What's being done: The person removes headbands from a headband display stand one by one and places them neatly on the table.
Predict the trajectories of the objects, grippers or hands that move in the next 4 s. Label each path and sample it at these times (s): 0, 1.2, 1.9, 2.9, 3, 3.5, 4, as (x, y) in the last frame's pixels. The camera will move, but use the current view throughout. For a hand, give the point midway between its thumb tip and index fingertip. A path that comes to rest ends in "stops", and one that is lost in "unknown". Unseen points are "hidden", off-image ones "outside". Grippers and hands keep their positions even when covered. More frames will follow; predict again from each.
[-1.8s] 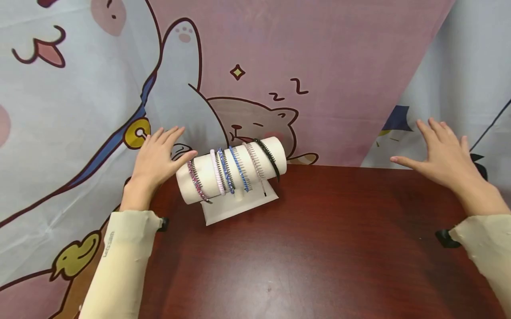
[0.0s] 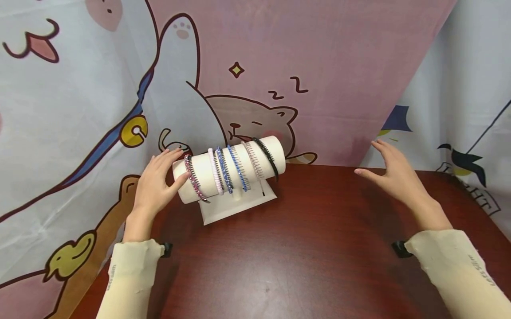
right hand: (371, 156) (324, 164) (307, 168) (289, 168) (288, 166) (283, 160) (283, 159)

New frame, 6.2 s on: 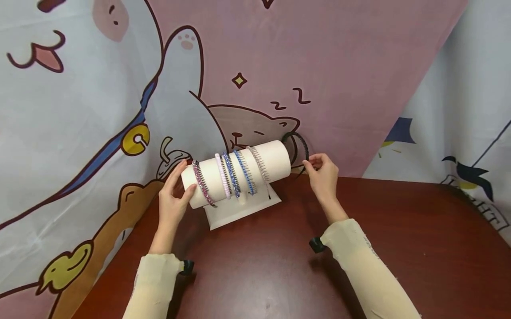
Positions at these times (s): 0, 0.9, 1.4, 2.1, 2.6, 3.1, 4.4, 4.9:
black headband: (302, 140) (320, 151) (322, 158) (324, 169) (323, 175) stops
right hand: (314, 160) (338, 173) (342, 180) (344, 187) (345, 191) (347, 193) (346, 188) (332, 187)

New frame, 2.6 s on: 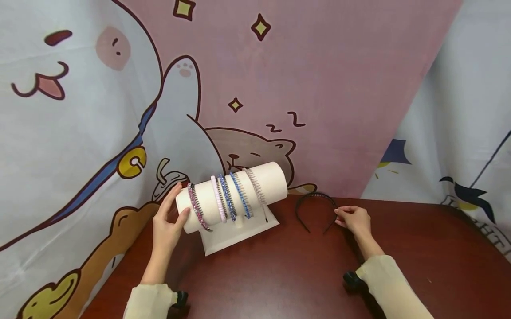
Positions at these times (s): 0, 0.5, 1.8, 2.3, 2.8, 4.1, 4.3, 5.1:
pale pink beaded headband: (255, 184) (255, 184) (255, 184) (255, 184) (255, 184) (255, 184) (256, 183) (268, 175)
right hand: (343, 210) (345, 213) (345, 207) (330, 206) (303, 207) (267, 211) (268, 210) (283, 200)

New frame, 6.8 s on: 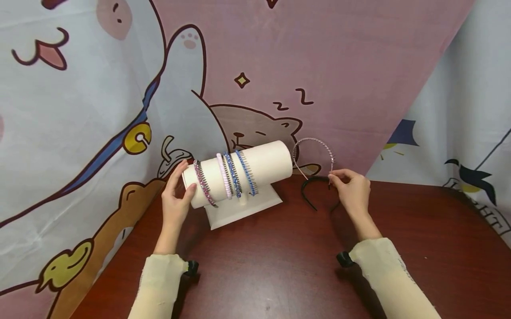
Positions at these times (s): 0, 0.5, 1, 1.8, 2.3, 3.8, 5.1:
pale pink beaded headband: (321, 142) (330, 142) (338, 145) (348, 152) (356, 157) (371, 167) (375, 174)
right hand: (336, 173) (347, 174) (356, 178) (368, 183) (379, 188) (392, 198) (397, 206)

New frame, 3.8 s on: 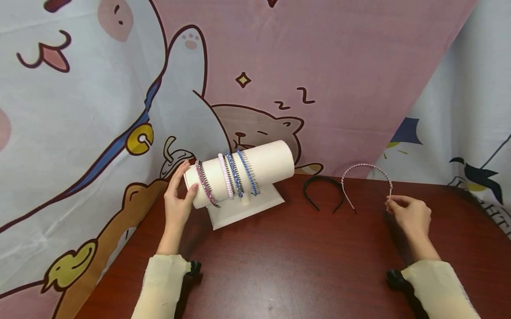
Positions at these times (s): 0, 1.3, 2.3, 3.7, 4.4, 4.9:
pale pink beaded headband: (374, 167) (378, 174) (376, 181) stops
right hand: (396, 198) (400, 205) (397, 208) (400, 207) (401, 200) (391, 197)

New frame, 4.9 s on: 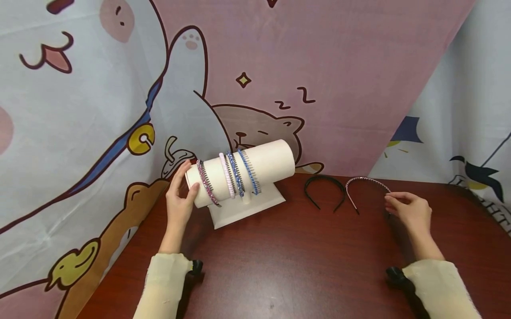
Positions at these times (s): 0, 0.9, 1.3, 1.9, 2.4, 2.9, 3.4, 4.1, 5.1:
light blue beaded headband: (248, 170) (248, 170) (248, 170) (248, 170) (248, 170) (248, 170) (248, 170) (248, 170) (264, 160)
right hand: (392, 196) (377, 197) (366, 197) (349, 198) (328, 197) (304, 197) (283, 199) (264, 201) (277, 190)

